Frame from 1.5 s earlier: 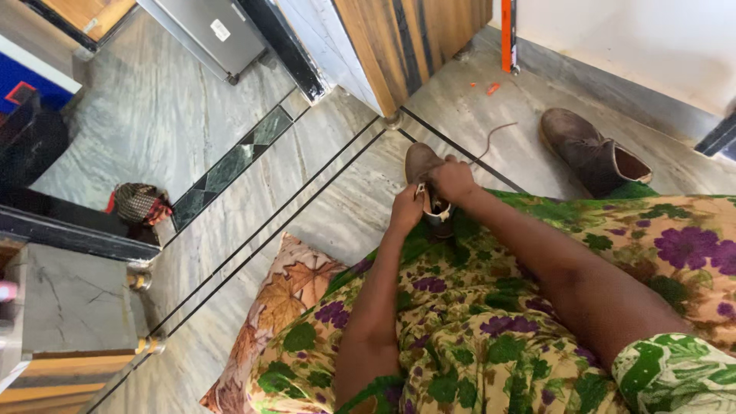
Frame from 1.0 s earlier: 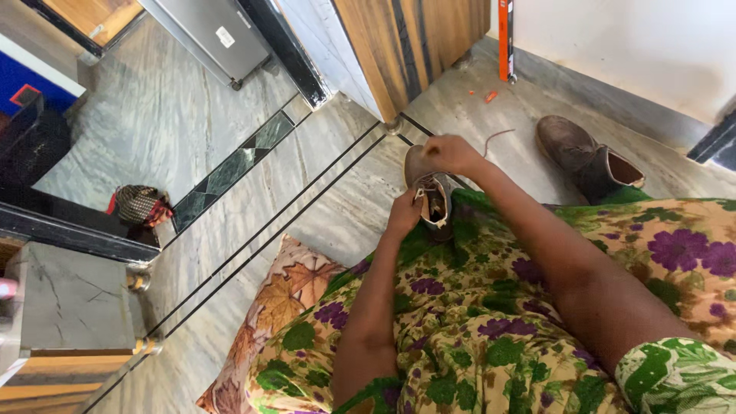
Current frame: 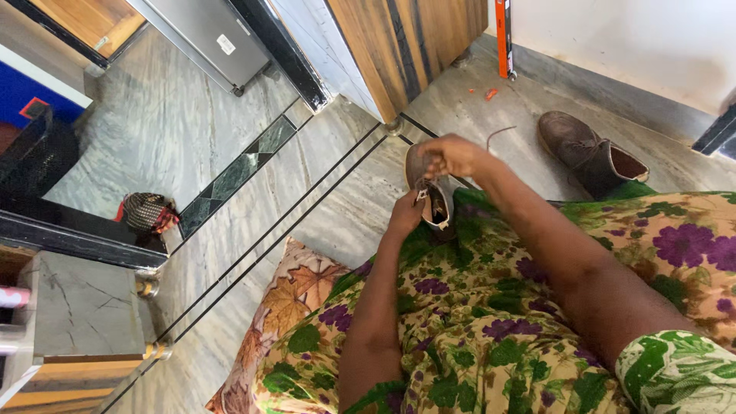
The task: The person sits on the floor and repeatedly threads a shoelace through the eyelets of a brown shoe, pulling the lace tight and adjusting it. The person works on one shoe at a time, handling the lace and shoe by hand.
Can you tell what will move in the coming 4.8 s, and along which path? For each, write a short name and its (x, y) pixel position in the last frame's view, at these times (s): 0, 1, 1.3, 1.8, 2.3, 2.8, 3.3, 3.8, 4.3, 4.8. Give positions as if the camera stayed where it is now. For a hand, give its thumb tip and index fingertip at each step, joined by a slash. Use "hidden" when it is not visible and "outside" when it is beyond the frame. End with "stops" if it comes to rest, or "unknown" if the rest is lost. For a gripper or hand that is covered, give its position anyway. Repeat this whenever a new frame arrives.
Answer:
brown shoelace: (488, 143) (477, 155) (484, 163) (484, 158) (479, 162) (476, 169) (470, 174) (493, 184) (490, 192) (508, 187)
left hand: (423, 198)/(422, 198) (430, 205)/(419, 206) (430, 210)/(430, 194) (426, 207)/(417, 190) (423, 208)/(423, 194) (420, 205)/(419, 201) (424, 209)/(419, 193) stops
right hand: (422, 145)/(423, 157) (499, 119)/(510, 110) (432, 191)/(424, 180) (443, 196)/(437, 189) (424, 197)/(434, 196) (559, 34)/(546, 52) (444, 159)/(442, 154) (429, 189)/(434, 186) (545, 43)/(525, 47) (432, 192)/(434, 189)

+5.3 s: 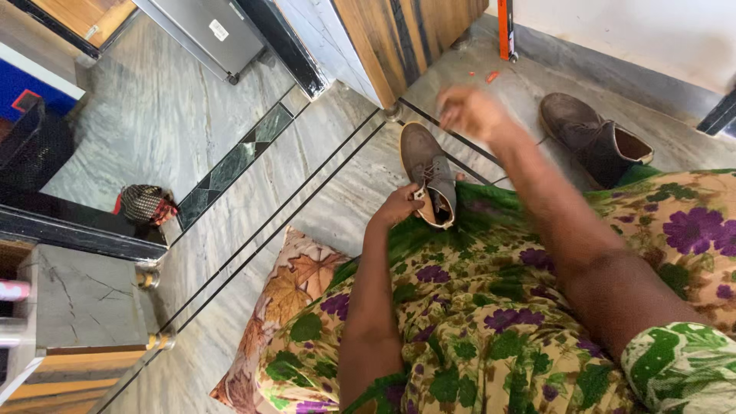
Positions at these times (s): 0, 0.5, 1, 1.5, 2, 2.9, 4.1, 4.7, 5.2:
brown shoelace: (454, 159) (445, 158) (504, 171) (506, 173) (510, 169) (511, 171) (507, 160) (488, 176) (499, 156)
left hand: (424, 203)/(419, 183) (423, 203)/(417, 183) (419, 201)/(415, 184) (422, 203)/(418, 186) (420, 203)/(415, 187) (425, 204)/(423, 188) (428, 192)/(423, 189) (432, 194)/(424, 202) (430, 200)/(426, 201)
right hand: (446, 103)/(447, 106) (450, 117)/(443, 109) (433, 176)/(430, 170) (435, 186)/(424, 174) (431, 165)/(428, 162) (430, 173)/(432, 170) (399, 177)/(400, 181) (546, 10)/(526, 6) (430, 180)/(437, 176)

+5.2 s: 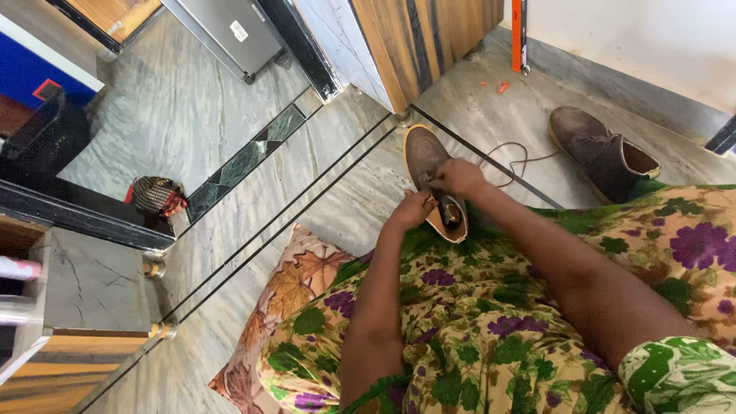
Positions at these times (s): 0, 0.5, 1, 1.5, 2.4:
brown shoelace: (506, 164) (506, 164) (458, 164) (446, 186) (496, 155)
right hand: (436, 184)/(443, 180) (435, 186)/(445, 180) (476, 70)/(463, 85) (466, 187)/(449, 188) (450, 173)/(451, 169)

